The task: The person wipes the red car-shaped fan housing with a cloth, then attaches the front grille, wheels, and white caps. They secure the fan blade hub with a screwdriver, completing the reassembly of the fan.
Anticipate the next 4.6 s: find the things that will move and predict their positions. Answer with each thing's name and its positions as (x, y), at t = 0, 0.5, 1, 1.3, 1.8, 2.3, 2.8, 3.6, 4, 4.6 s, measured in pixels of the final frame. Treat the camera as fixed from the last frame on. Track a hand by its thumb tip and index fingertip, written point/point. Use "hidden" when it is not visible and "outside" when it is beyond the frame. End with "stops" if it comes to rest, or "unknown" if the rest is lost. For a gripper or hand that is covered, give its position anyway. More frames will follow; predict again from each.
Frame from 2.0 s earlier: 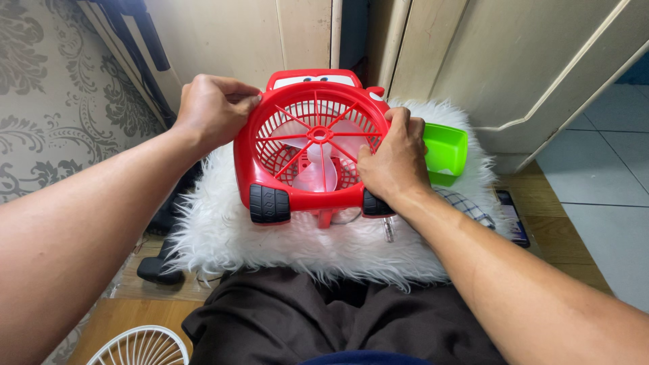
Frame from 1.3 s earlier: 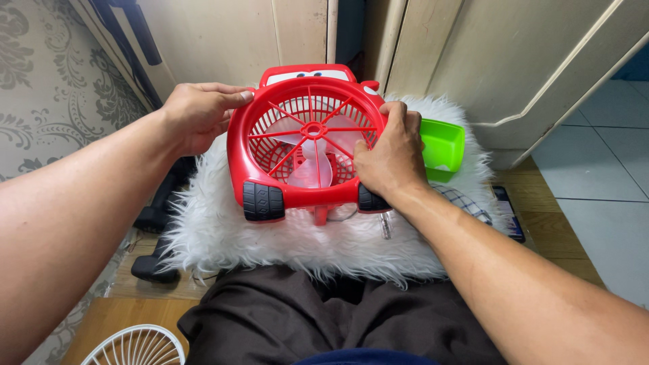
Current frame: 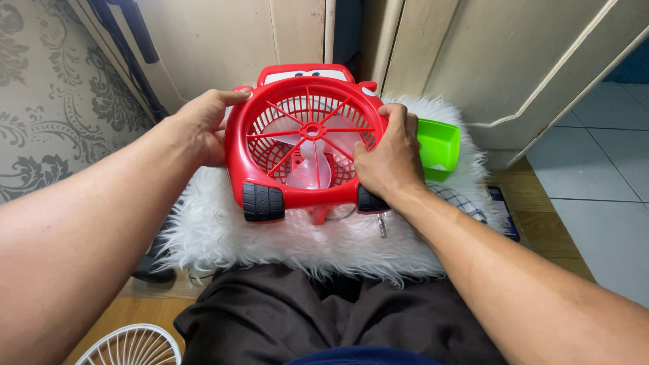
red fan body with blades: (311, 162) (310, 160) (302, 161) (302, 162) (297, 165) (301, 166) (312, 174) stops
small white plastic cap: (437, 166) (437, 166) (437, 166) (437, 166) (437, 166) (437, 166) (437, 166) (437, 166) (437, 166) (430, 140)
left hand: (245, 95)/(247, 95) (239, 89)/(250, 116) (249, 111)/(248, 129) (241, 118)/(245, 135) (242, 144)/(240, 157) (240, 122)/(243, 139) (301, 142)/(244, 71) (320, 200)/(297, 125) (320, 197)/(306, 147) (317, 224)/(298, 135)
right hand: (361, 146)/(387, 111) (372, 120)/(355, 138) (371, 126)/(352, 138) (369, 131)/(349, 142) (363, 115)/(352, 131) (376, 125)/(369, 147) (380, 133)/(394, 128) (376, 158)/(395, 134) (377, 158)/(394, 134) (410, 141)/(412, 138)

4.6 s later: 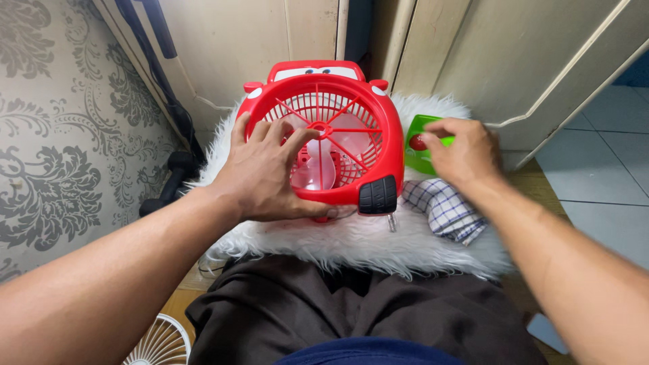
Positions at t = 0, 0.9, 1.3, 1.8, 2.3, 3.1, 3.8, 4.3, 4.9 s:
small white plastic cap: (445, 138) (436, 105) (408, 111) (372, 127) (364, 106) (368, 117) (372, 127) (378, 138) (357, 126)
blue and white checked cloth: (449, 209) (449, 209) (449, 209) (449, 209) (455, 188) (423, 137) (432, 153) (439, 174) (398, 151)
left hand: (328, 218)/(312, 130) (336, 223)/(312, 135) (338, 181)/(311, 122) (367, 120)/(373, 110) (353, 106)/(361, 109) (359, 115)/(379, 120) (358, 117)/(376, 124) (385, 153)/(375, 131) (370, 111)/(390, 126)
right hand: (424, 139)/(426, 136) (444, 118)/(444, 107) (426, 120)/(416, 108) (397, 133)/(395, 120) (447, 191)/(457, 172) (391, 112)/(395, 109) (396, 133)/(389, 112) (405, 141)/(397, 138) (400, 118)/(400, 103)

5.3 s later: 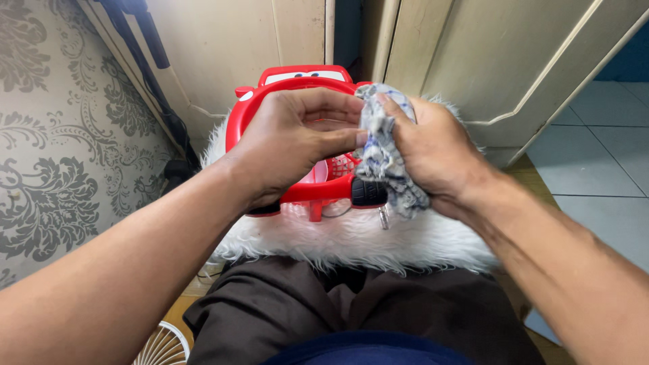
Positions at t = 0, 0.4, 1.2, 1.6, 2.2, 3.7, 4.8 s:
small white plastic cap: (322, 119) (309, 113) (311, 120) (303, 124) (308, 128) stops
blue and white checked cloth: (388, 150) (435, 200) (426, 199) stops
left hand: (364, 138)/(365, 116) (309, 115)/(306, 105) (296, 131)/(294, 122) (298, 143)/(283, 104) (305, 128)/(308, 117) (304, 130)/(301, 118) (304, 130)/(302, 119)
right hand: (383, 103)/(359, 116) (413, 187)/(424, 160) (312, 128)/(314, 107) (306, 132)/(306, 117) (404, 131)/(407, 123) (412, 178)/(408, 176) (414, 178)/(411, 177)

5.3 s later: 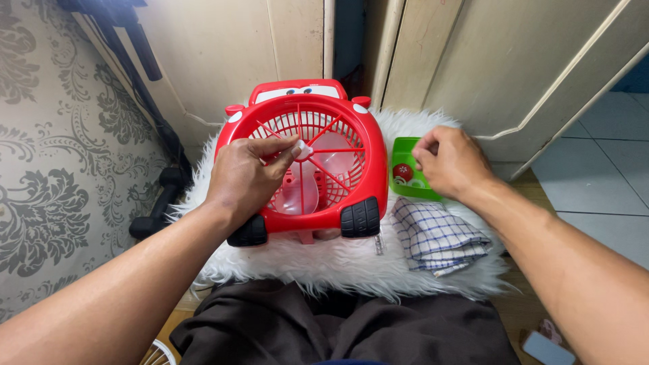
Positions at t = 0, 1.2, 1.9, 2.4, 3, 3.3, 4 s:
red car-shaped front grille: (302, 157) (302, 157) (302, 157) (302, 157) (302, 157) (301, 157) (282, 119)
small white plastic cap: (302, 150) (296, 149) (297, 150) (299, 151) (300, 147) (301, 150) (277, 117)
clear-handled screwdriver: (378, 244) (378, 244) (378, 244) (378, 244) (378, 244) (382, 242) (415, 85)
tiny metal screw: hidden (300, 147) (302, 148) (302, 149) hidden hidden (283, 112)
left hand: (296, 153)/(295, 140) (295, 150)/(290, 138) (297, 150)/(291, 138) (294, 151)/(292, 139) (294, 142)/(293, 143) (300, 146)/(290, 144) (273, 107)/(259, 113)
right hand: (414, 154)/(419, 153) (307, 145)/(307, 108) (309, 147)/(311, 121) (317, 156)/(316, 121) (383, 229)/(387, 230) (375, 229)/(388, 224) (414, 120)/(416, 125)

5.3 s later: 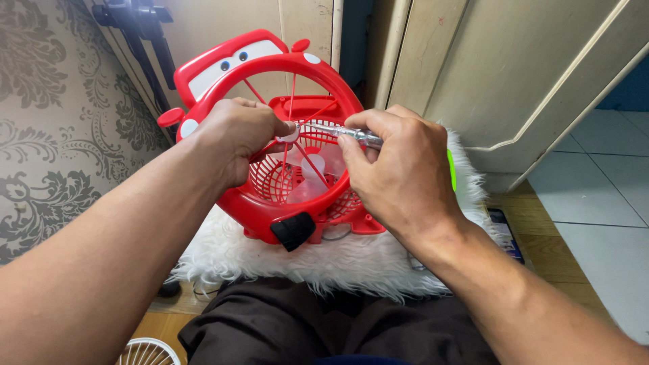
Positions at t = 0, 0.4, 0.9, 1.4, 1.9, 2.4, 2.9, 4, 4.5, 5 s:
red car-shaped front grille: (284, 137) (282, 137) (285, 123) (290, 129) (296, 131) (296, 133) (292, 141) (295, 175) (298, 172) (308, 176)
small white plastic cap: (290, 133) (290, 134) (299, 124) (304, 132) (312, 134) (310, 137) (304, 142) (310, 175) (310, 170) (325, 177)
clear-handled screwdriver: (343, 133) (338, 130) (350, 107) (357, 112) (367, 112) (366, 117) (362, 110) (341, 132) (338, 132) (383, 134)
left hand: (292, 124)/(285, 118) (292, 126)/(287, 130) (300, 112)/(295, 115) (309, 127)/(300, 127) (319, 129)/(303, 126) (315, 131)/(306, 132) (309, 132)/(313, 138) (312, 167)/(313, 170) (310, 163)/(315, 161) (330, 165)/(336, 167)
right hand: (341, 135)/(350, 124) (338, 136)/(342, 122) (341, 108)/(350, 101) (342, 111)/(364, 102) (348, 109)/(371, 105) (343, 118)/(373, 111) (333, 125)/(332, 113) (311, 147)/(332, 143) (330, 157)/(326, 143) (342, 148)/(361, 142)

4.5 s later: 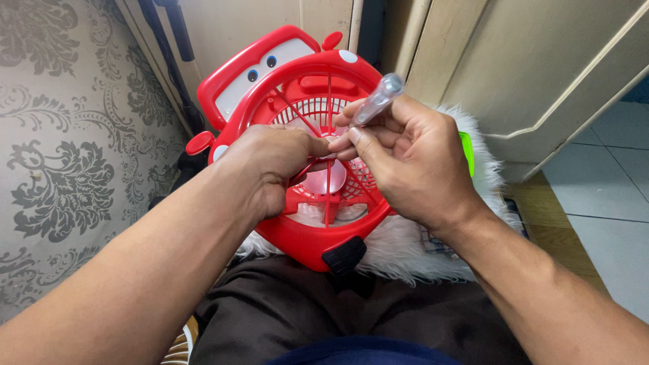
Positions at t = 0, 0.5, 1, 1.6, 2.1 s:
red car-shaped front grille: (317, 149) (329, 154) (333, 131) (304, 124) (302, 120)
small white plastic cap: (331, 148) (346, 155) (356, 135) (321, 126) (322, 124)
clear-handled screwdriver: (372, 105) (420, 109) (451, 113) (398, 122) (397, 122)
left hand: (331, 141)/(336, 138) (352, 143)/(357, 145) (359, 133)/(342, 134) (324, 115)/(321, 118) (328, 114)/(318, 115)
right hand: (356, 134)/(352, 119) (369, 125)/(390, 119) (386, 101)/(412, 111) (368, 127)/(373, 111) (372, 123)/(382, 113)

